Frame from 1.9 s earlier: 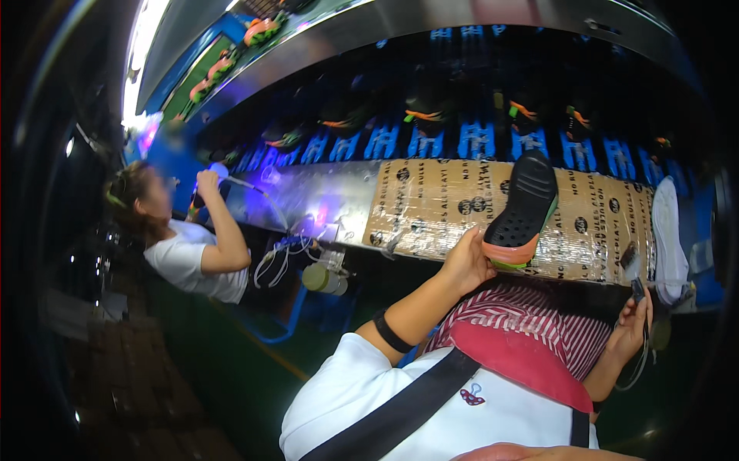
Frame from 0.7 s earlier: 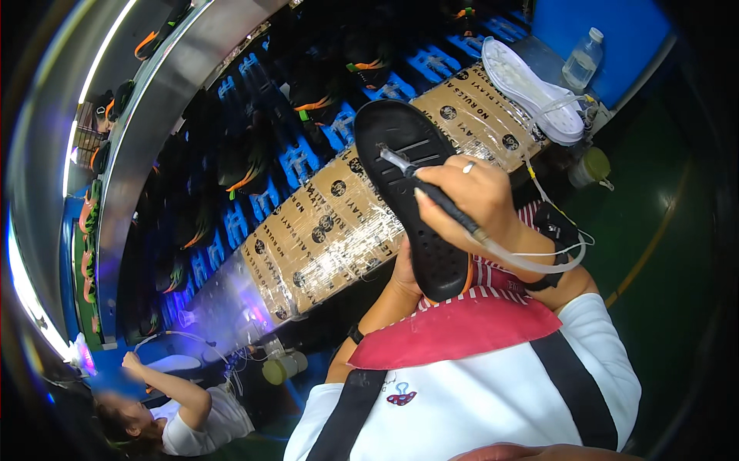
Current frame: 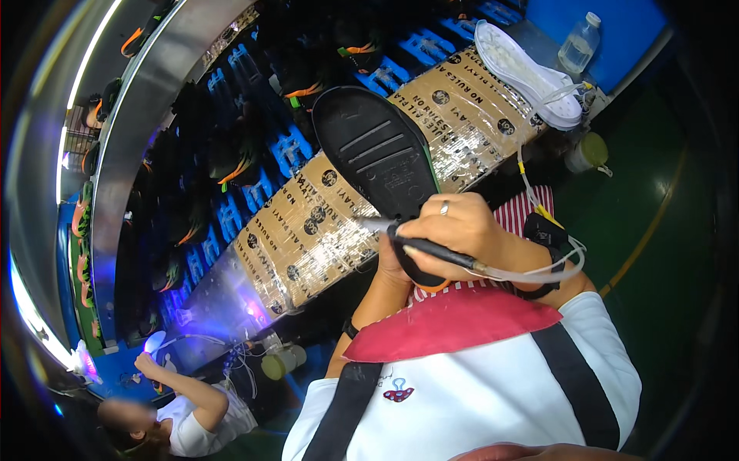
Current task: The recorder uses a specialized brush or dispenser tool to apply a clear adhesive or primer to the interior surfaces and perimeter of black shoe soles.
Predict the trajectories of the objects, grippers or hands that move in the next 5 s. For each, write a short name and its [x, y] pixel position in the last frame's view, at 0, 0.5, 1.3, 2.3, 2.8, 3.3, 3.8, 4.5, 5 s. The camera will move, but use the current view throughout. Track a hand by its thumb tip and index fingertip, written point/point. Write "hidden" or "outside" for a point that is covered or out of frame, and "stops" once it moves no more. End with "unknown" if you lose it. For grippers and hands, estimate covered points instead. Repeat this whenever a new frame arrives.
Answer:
black shoe sole with orange and green rim: [387, 179] [371, 175] [379, 171] [330, 175] [334, 151] [418, 155] [442, 190] [366, 153] [378, 208]
black-handled glue brush with feed tube: [418, 242] [427, 222] [428, 209] [426, 273] [433, 263] [437, 265] [433, 261] [457, 225] [465, 193]
left hand: [377, 220]/[418, 199] [363, 217]/[401, 198] [377, 219]/[409, 192] [324, 207]/[374, 166] [318, 208]/[371, 171] [365, 189]/[391, 182] [405, 189]/[422, 192] [340, 176]/[366, 163] [333, 224]/[389, 199]
right hand: [418, 243]/[412, 225] [423, 234]/[420, 215] [423, 213]/[425, 192] [425, 280]/[418, 262] [428, 278]/[418, 260] [439, 280]/[427, 266] [437, 272]/[428, 261] [463, 243]/[453, 220] [470, 203]/[464, 182]

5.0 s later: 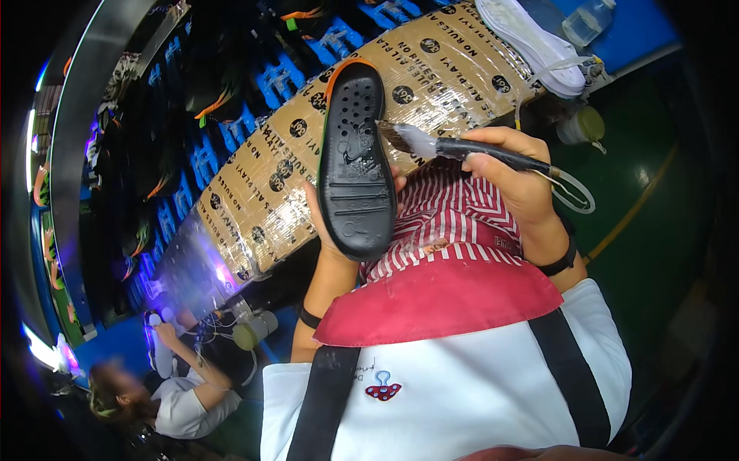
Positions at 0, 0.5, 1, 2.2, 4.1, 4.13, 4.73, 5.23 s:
black shoe sole with orange and green rim: [357, 161] [393, 155] [387, 154] [349, 137] [310, 110] [316, 112] [403, 129] [405, 165]
black-handled glue brush with feed tube: [464, 150] [449, 103] [440, 110] [406, 173] [410, 246] [410, 247] [415, 247] [413, 235]
left hand: [306, 178]/[370, 152] [339, 180]/[413, 161] [344, 171]/[409, 153] [341, 166]/[388, 141] [253, 164]/[336, 105] [257, 164]/[336, 105] [323, 120]/[360, 113] [379, 124]/[391, 138]
right hand: [469, 162]/[463, 137] [432, 107]/[439, 95] [419, 113]/[429, 101] [392, 190]/[392, 163] [408, 258]/[393, 238] [408, 259]/[394, 240] [416, 257]/[401, 247] [416, 246]/[404, 235]

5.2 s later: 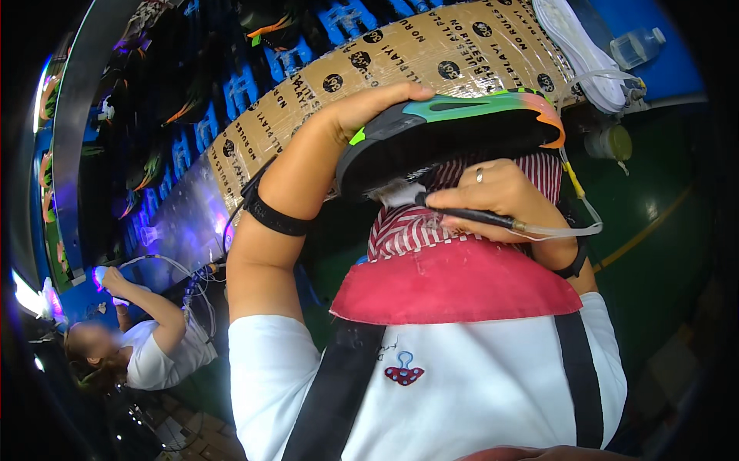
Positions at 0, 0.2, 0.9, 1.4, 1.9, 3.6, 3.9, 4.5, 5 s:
black shoe sole with orange and green rim: [448, 136] [440, 142] [421, 137] [414, 140] [394, 111] hidden hidden hidden hidden
black-handled glue brush with feed tube: [448, 207] [446, 205] [452, 208] [517, 106] [458, 163] [499, 124] [504, 132] [512, 134] [497, 128]
left hand: [431, 89]/[436, 107] [434, 93]/[438, 113] [396, 93]/[409, 116] [370, 108]/[396, 119] [334, 94]/[393, 91] unknown
right hand: [449, 219]/[439, 206] [447, 214]/[435, 201] [449, 220]/[442, 202] [511, 114]/[509, 101] [450, 174]/[452, 148] [479, 124]/[476, 111] [490, 134]/[487, 122] [511, 140]/[507, 127] [496, 132]/[491, 120]

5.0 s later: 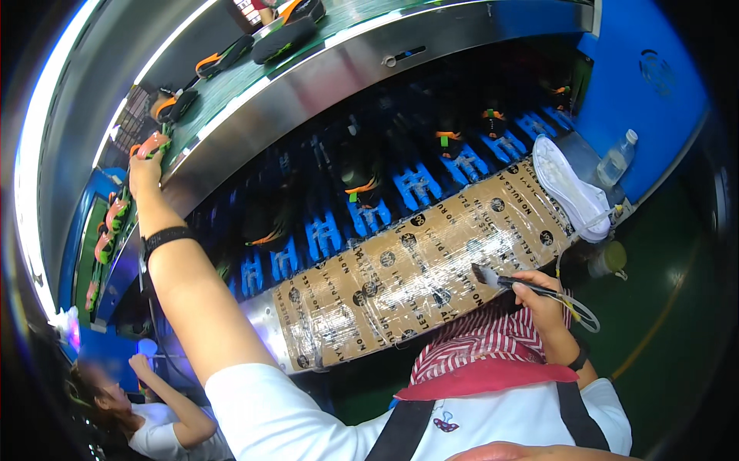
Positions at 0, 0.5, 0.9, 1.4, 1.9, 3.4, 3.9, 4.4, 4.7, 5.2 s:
black shoe sole with orange and green rim: [150, 146] [130, 138] [410, 262] [427, 267] [438, 272] [454, 274] [444, 260] [426, 254] [416, 248] [392, 251]
black-handled glue brush with feed tube: [517, 284] [527, 280] [556, 273] [538, 286] [534, 291] [488, 311] [478, 330] [480, 343] [473, 336] [478, 345]
left hand: [164, 147]/[141, 152] [161, 181]/[144, 183] [399, 341]/[387, 332] [403, 287]/[426, 276] [424, 291]/[457, 279] [436, 302]/[466, 290] [423, 297]/[458, 289] [413, 285]/[449, 270] [403, 284]/[443, 263] [379, 279]/[422, 254]
right hand: [516, 286]/[513, 278] [527, 283]/[522, 272] [557, 275]/[551, 264] [544, 288]/[538, 274] [534, 298]/[530, 283] [483, 315]/[488, 302] [477, 337]/[478, 322] [474, 343]/[476, 329] [471, 344]/[470, 328] [473, 360]/[466, 343]

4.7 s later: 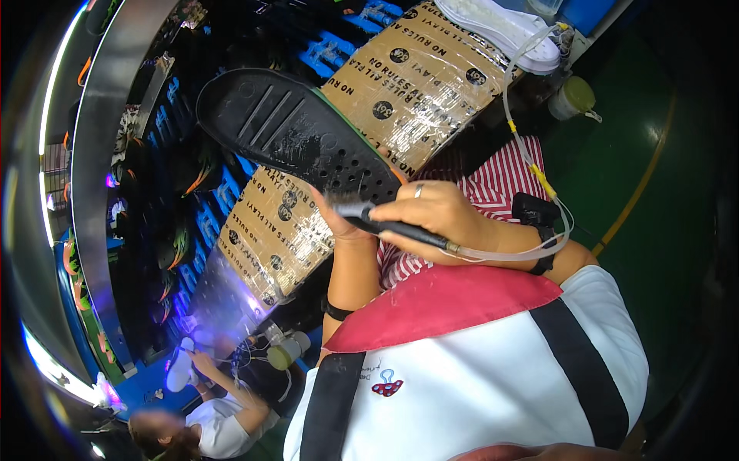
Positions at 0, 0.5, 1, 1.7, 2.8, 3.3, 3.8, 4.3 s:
black shoe sole with orange and green rim: [300, 141] [274, 156] [271, 145] [385, 125] [342, 131] [334, 161] [368, 161] hidden
black-handled glue brush with feed tube: [393, 225] [401, 235] [404, 250] [420, 242] [434, 216] [439, 156] [412, 116] [386, 139]
left hand: [304, 185]/[344, 144] [276, 191]/[316, 143] [268, 197]/[321, 141] [331, 160]/[359, 146] [312, 148]/[337, 139] [296, 193]/[339, 153] [328, 197]/[387, 160] unknown
right hand: [394, 235]/[384, 215] [401, 256]/[383, 236] [408, 267]/[388, 251] [422, 256]/[405, 243] [435, 228]/[419, 212] [444, 169]/[431, 147] [399, 123]/[396, 106] [372, 148]/[373, 135]

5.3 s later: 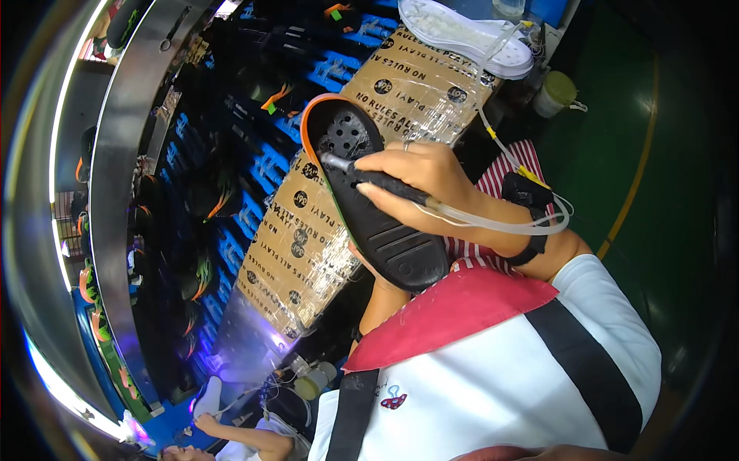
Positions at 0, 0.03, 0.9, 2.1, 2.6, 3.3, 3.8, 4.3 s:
black shoe sole with orange and green rim: hidden hidden [333, 180] [273, 190] [318, 176] [385, 205] [373, 225] [356, 231]
black-handled glue brush with feed tube: [375, 180] [373, 181] [375, 231] [393, 276] [395, 271] [395, 277] [411, 279] [400, 265]
right hand: [369, 191]/[367, 172] [368, 195]/[366, 176] [372, 241]/[362, 224] [398, 293]/[377, 278] [401, 282]/[381, 268] [401, 288]/[386, 281] [418, 290]/[403, 286] [415, 277]/[394, 275]

